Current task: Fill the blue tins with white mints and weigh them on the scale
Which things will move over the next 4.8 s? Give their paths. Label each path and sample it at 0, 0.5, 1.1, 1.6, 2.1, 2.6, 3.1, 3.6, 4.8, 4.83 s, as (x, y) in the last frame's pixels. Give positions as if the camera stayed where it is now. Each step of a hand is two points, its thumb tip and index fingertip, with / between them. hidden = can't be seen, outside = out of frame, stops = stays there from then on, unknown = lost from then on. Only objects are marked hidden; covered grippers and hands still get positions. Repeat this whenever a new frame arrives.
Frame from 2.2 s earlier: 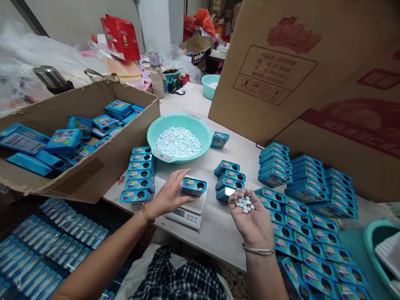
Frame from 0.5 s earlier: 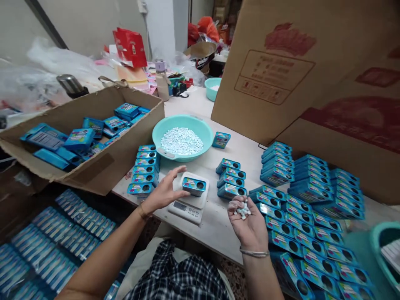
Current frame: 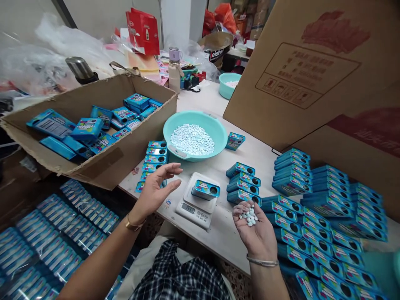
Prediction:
blue mint tin: (206, 190) (207, 191) (242, 145) (236, 143) stops
blue mint tin: (242, 170) (242, 170) (242, 170) (242, 170) (242, 166) (212, 188) (207, 184) stops
handful of white mints: (249, 215) (249, 216) (280, 236) (295, 244) (294, 255) (280, 240) (266, 221) (251, 199) (279, 194) (282, 196)
left hand: (180, 180)/(180, 166) (208, 198)/(213, 174) (246, 146)/(252, 141) (251, 174)/(251, 162) (243, 168)/(243, 162) (209, 184)/(216, 176) (165, 185)/(171, 163) (191, 194)/(188, 166) (197, 157)/(198, 147) (196, 158)/(197, 148)
right hand: (250, 204)/(254, 205) (251, 203)/(253, 206) (282, 219)/(283, 222) (299, 225)/(299, 230) (300, 236)/(300, 239) (282, 221)/(284, 225) (266, 204)/(273, 209) (254, 186)/(256, 187) (286, 181)/(292, 185) (287, 182)/(294, 187)

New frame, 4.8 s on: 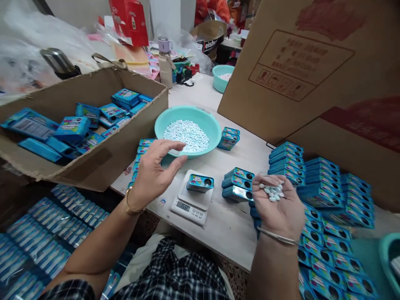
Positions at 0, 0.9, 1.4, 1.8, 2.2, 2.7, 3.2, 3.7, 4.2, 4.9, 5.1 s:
blue mint tin: (200, 182) (217, 164) (226, 144) stops
blue mint tin: (241, 174) (241, 174) (241, 174) (240, 170) (215, 170) (200, 184) (200, 184) (204, 183) (205, 183) (199, 184) (199, 184)
handful of white mints: (273, 192) (293, 212) (321, 232) (324, 243) (312, 239) (266, 204) (239, 185) (225, 178) (229, 174) (268, 193) (268, 193)
left hand: (185, 157)/(185, 147) (213, 165)/(219, 162) (254, 170)/(259, 156) (251, 170)/(252, 161) (219, 174)/(231, 156) (169, 171)/(157, 133) (175, 184)/(169, 153) (209, 190)/(210, 163) (209, 190)/(210, 164) (178, 180)/(180, 168) (185, 182)/(189, 174)
right hand: (279, 178)/(285, 182) (299, 197)/(306, 201) (329, 217)/(337, 224) (332, 226)/(341, 233) (318, 220)/(328, 227) (271, 190)/(273, 192) (242, 172)/(243, 174) (233, 160)/(228, 165) (234, 160)/(230, 164) (268, 176)/(272, 180) (269, 177)/(273, 181)

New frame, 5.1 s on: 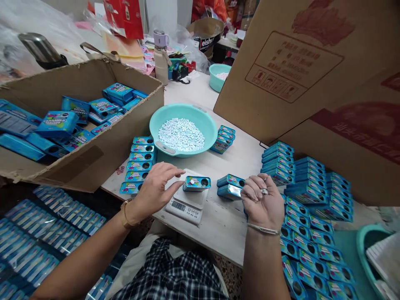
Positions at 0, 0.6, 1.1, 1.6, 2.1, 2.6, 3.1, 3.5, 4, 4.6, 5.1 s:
handful of white mints: (264, 192) (226, 176) (233, 175) (273, 200) (259, 194) (231, 178) (228, 176) (259, 186) (248, 184) (223, 174) (222, 175)
left hand: (182, 181)/(186, 173) (197, 181)/(198, 182) (198, 178)/(200, 177) (197, 176)/(199, 176) (206, 179)/(209, 178) (172, 179)/(173, 172) (163, 205)/(164, 196) (152, 209)/(153, 199) (157, 210)/(156, 200) (159, 211)/(158, 200) (161, 211)/(160, 200)
right hand: (265, 177)/(269, 180) (233, 160)/(227, 164) (238, 161)/(235, 165) (274, 184)/(277, 189) (261, 178)/(262, 183) (239, 164)/(235, 169) (235, 162)/(232, 168) (261, 170)/(260, 174) (250, 169)/(248, 171) (231, 163)/(225, 167) (229, 165)/(222, 169)

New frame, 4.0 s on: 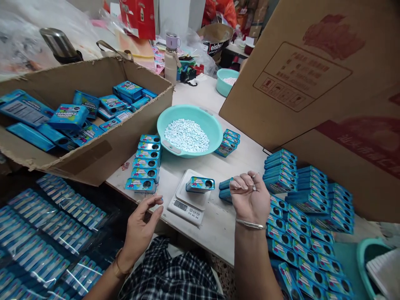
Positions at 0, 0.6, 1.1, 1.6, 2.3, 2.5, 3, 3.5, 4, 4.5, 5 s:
handful of white mints: (252, 187) (229, 176) (227, 177) (226, 177) (248, 185) (250, 181) (251, 183) (257, 188) hidden hidden hidden
left hand: (161, 208)/(160, 198) (163, 209)/(162, 198) (164, 209)/(163, 198) (165, 209)/(164, 198) (164, 209)/(163, 198) (164, 208)/(163, 198) (190, 222)/(194, 209) (223, 214)/(222, 212) (195, 205)/(199, 191) (189, 188)/(187, 173) (167, 190)/(162, 176)
right hand: (255, 173)/(254, 176) (237, 166)/(230, 170) (235, 168)/(228, 171) (233, 168)/(227, 172) (258, 173)/(253, 174) (254, 173)/(250, 175) (255, 175)/(251, 178) (261, 181)/(259, 183) (239, 169)/(235, 172) (234, 168)/(229, 170) (265, 180)/(262, 178)

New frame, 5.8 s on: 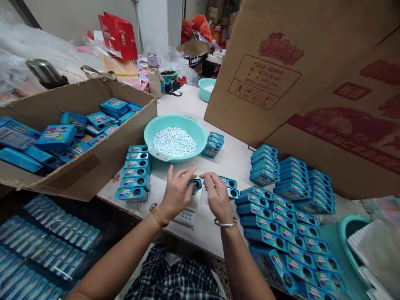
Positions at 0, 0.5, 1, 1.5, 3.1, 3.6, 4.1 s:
handful of white mints: hidden hidden hidden hidden (184, 140) (205, 153) (209, 170)
left hand: (193, 182)/(199, 167) (152, 208)/(149, 195) (139, 221)/(137, 211) (142, 222)/(139, 210) (137, 225)/(136, 215) (172, 197)/(171, 184) (196, 188)/(201, 177)
right hand: (207, 176)/(199, 178) (214, 173)/(211, 171) (216, 173)/(208, 172) (207, 170)/(202, 163) (180, 130)/(179, 131) (207, 139)/(206, 143) (216, 156)/(212, 161)

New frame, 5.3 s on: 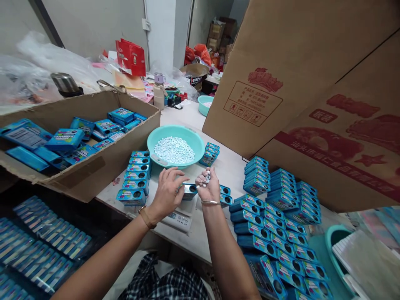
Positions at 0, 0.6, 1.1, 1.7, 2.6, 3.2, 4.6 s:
blue mint tin: (189, 191) (185, 192) (185, 192) (212, 162) stops
blue mint tin: (226, 200) (226, 200) (226, 200) (226, 200) (234, 209) (192, 194) (183, 184)
handful of white mints: (206, 178) (228, 179) (267, 209) (265, 221) (273, 233) (249, 214) (210, 182)
left hand: (183, 187)/(193, 180) (172, 184)/(178, 174) (180, 185)/(180, 170) (212, 166)/(217, 162) (218, 208)/(233, 200) (187, 196)/(191, 180) (192, 196)/(191, 180)
right hand: (212, 167)/(209, 170) (232, 167)/(233, 174) (269, 198)/(273, 201) (270, 210)/(275, 214) (277, 218)/(277, 225) (252, 200)/(255, 207) (214, 169)/(211, 174)

